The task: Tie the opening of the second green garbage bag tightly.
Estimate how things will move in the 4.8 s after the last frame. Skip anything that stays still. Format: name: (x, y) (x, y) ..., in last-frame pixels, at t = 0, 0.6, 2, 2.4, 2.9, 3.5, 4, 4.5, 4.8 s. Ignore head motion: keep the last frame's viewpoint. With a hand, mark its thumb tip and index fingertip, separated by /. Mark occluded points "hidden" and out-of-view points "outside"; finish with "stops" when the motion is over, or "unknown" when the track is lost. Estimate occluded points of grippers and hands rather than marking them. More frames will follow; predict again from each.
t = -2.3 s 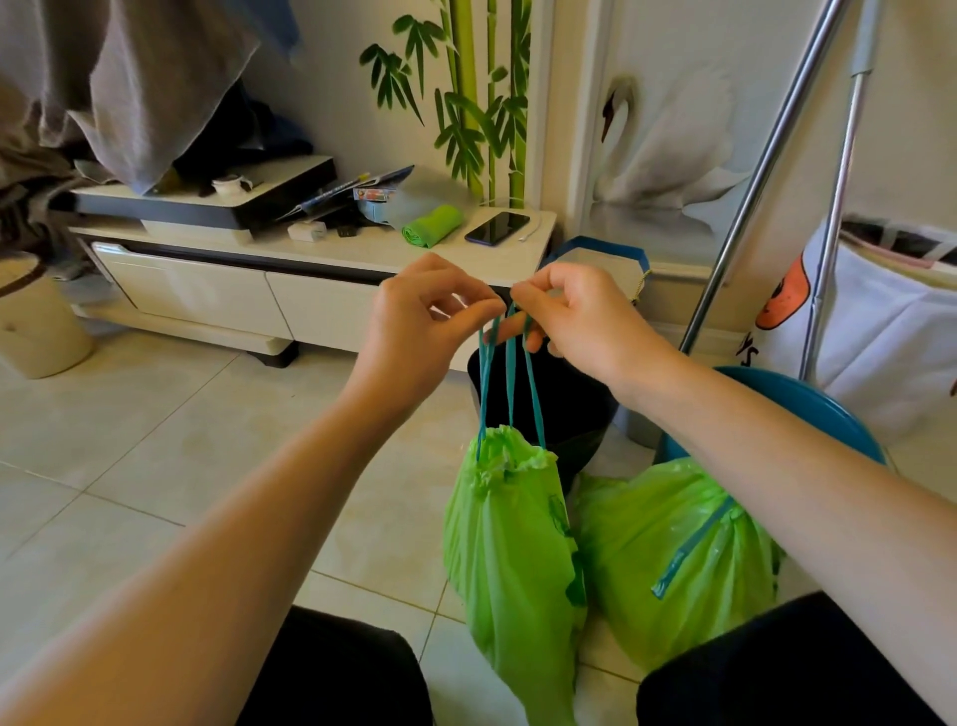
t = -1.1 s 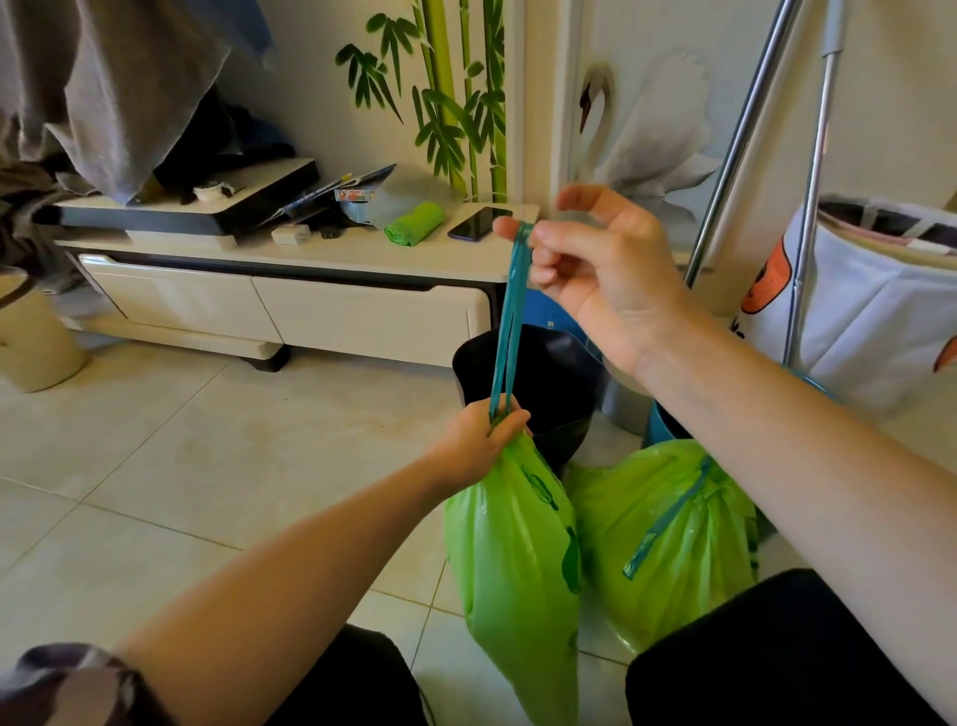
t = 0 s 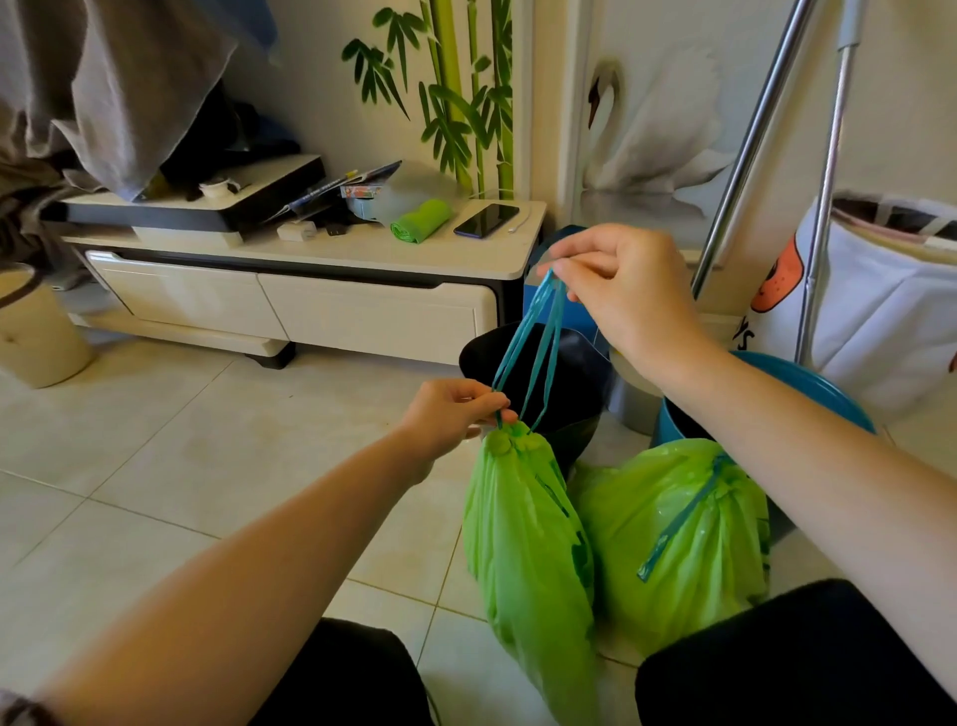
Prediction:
green drawstring garbage bag: (529, 551) (517, 563) (523, 566) (524, 573) (526, 576) (524, 575) stops
left hand: (504, 394)/(511, 409) (515, 419)/(511, 439) (508, 420)/(522, 428) (512, 446)/(511, 446) (499, 449)/(493, 434) (504, 440)/(496, 435) (501, 444)/(496, 441) (495, 450)/(496, 447) (485, 453)/(485, 451)
right hand: (565, 258)/(554, 250) (527, 278)/(512, 276) (569, 382)/(581, 420) (538, 446)/(523, 444) (512, 444)/(503, 446) (520, 435)/(516, 437) (510, 445)/(500, 440) (505, 438)/(498, 433) (504, 433)/(496, 422)

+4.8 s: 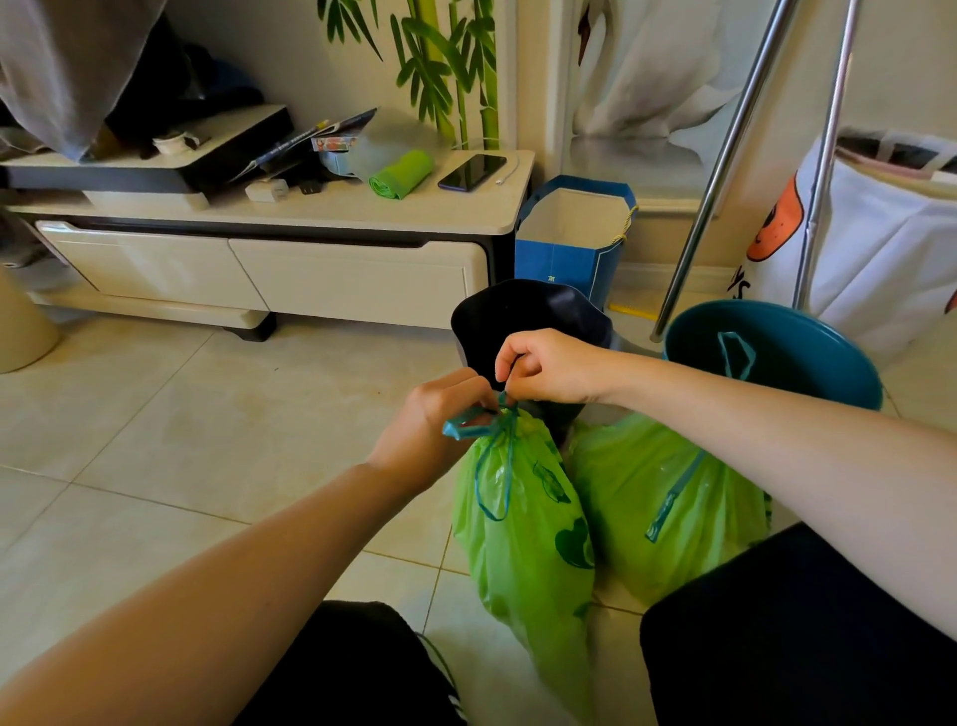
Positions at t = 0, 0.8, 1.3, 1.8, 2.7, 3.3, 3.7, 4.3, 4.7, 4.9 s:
green drawstring garbage bag: (526, 536) (519, 542) (523, 536) (525, 537) (557, 516) (576, 520) (572, 519) (565, 528) (564, 525) (561, 514)
green drawstring garbage bag: (668, 501) (668, 501) (668, 501) (668, 501) (668, 501) (668, 501) (668, 501) (682, 519) (681, 522) (686, 512)
left hand: (487, 414)/(488, 412) (485, 424)/(480, 418) (428, 357)/(416, 380) (401, 474)/(377, 489) (549, 267)/(568, 276) (654, 251)/(666, 270) (633, 255)/(649, 275) (617, 256)/(629, 275) stops
right hand: (506, 393)/(498, 381) (536, 348)/(583, 358) (578, 359)/(586, 378) (617, 331)/(620, 338) (618, 304)/(602, 272) (679, 297)/(681, 269) (745, 369)/(753, 387) (688, 461)/(654, 444) (669, 451)/(684, 446) (674, 407)/(713, 409)

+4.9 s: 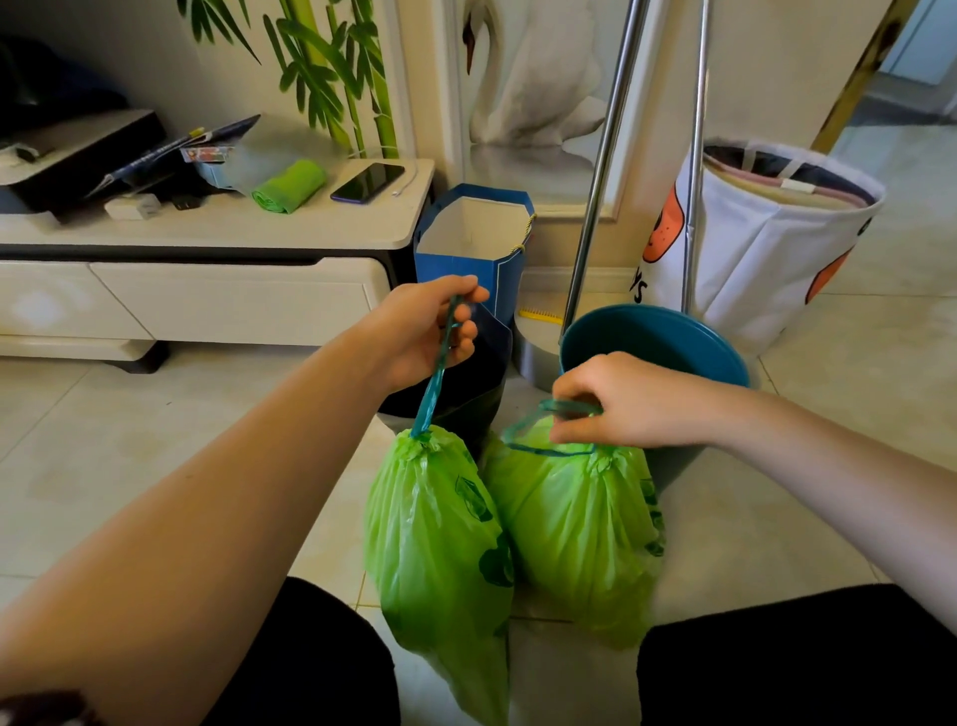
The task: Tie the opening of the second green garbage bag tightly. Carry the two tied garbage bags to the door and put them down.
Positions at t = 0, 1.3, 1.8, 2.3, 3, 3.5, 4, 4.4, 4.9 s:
green drawstring garbage bag: (441, 554) (494, 201) hidden hidden hidden hidden hidden hidden hidden
green drawstring garbage bag: (580, 524) (595, 293) hidden hidden hidden hidden hidden hidden hidden
left hand: (477, 280)/(488, 299) (470, 158)/(448, 137) unknown
right hand: (543, 432)/(578, 431) (670, 122)/(757, 84) unknown

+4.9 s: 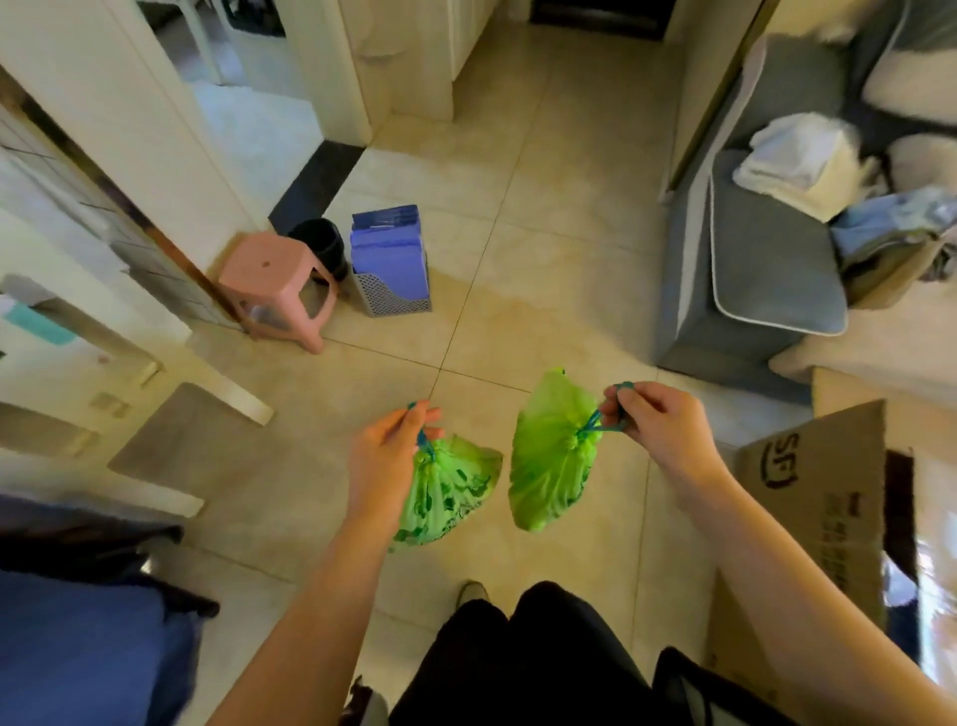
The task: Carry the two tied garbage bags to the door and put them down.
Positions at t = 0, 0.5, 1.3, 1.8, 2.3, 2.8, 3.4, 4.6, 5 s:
green drawstring garbage bag: (444, 486) (485, 256) (509, 50) (519, 5) outside outside outside outside outside
green drawstring garbage bag: (555, 452) (574, 240) (575, 68) outside outside outside outside outside outside
left hand: (421, 408)/(439, 409) (460, 196)/(471, 193) (500, 26)/(509, 21) outside outside outside outside outside outside
right hand: (624, 395)/(607, 399) (608, 187)/(598, 187) (601, 39)/(591, 31) outside outside outside outside outside outside

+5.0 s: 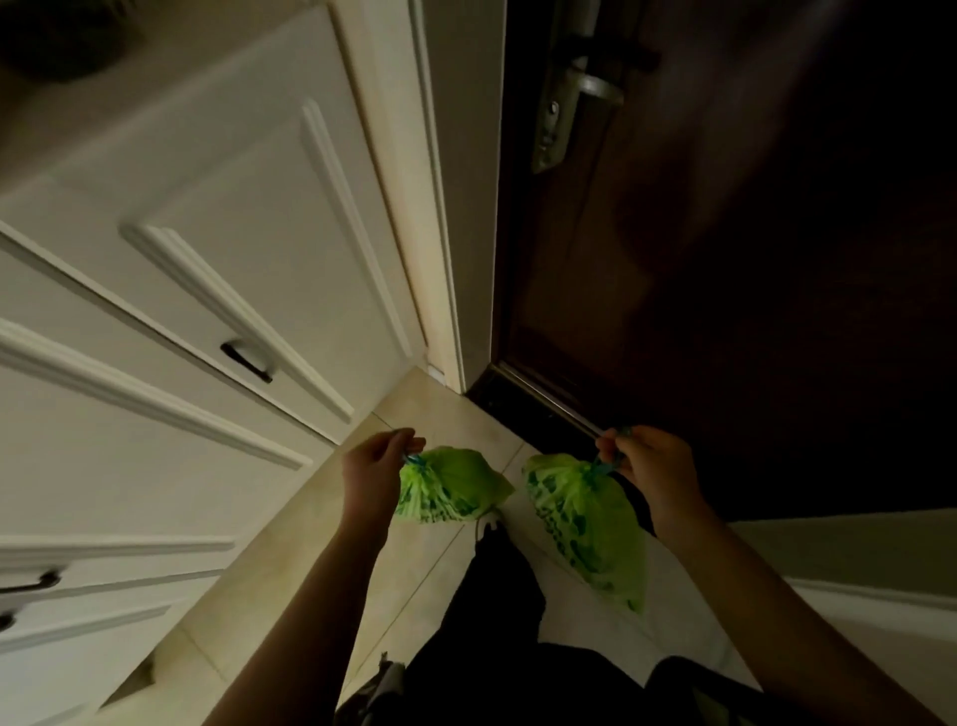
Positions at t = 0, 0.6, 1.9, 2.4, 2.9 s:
green drawstring garbage bag: (449, 484) (436, 386) (428, 387) (434, 367) (437, 369)
green drawstring garbage bag: (589, 521) (549, 373) (495, 365) stops
left hand: (404, 433)/(416, 432) (418, 383)/(420, 381) (411, 343)/(416, 347) (415, 329)/(416, 325) (422, 350)/(420, 343)
right hand: (616, 442)/(604, 444) (558, 341)/(558, 348) (484, 305)/(481, 307) (483, 299)/(480, 298) (494, 315)/(493, 315)

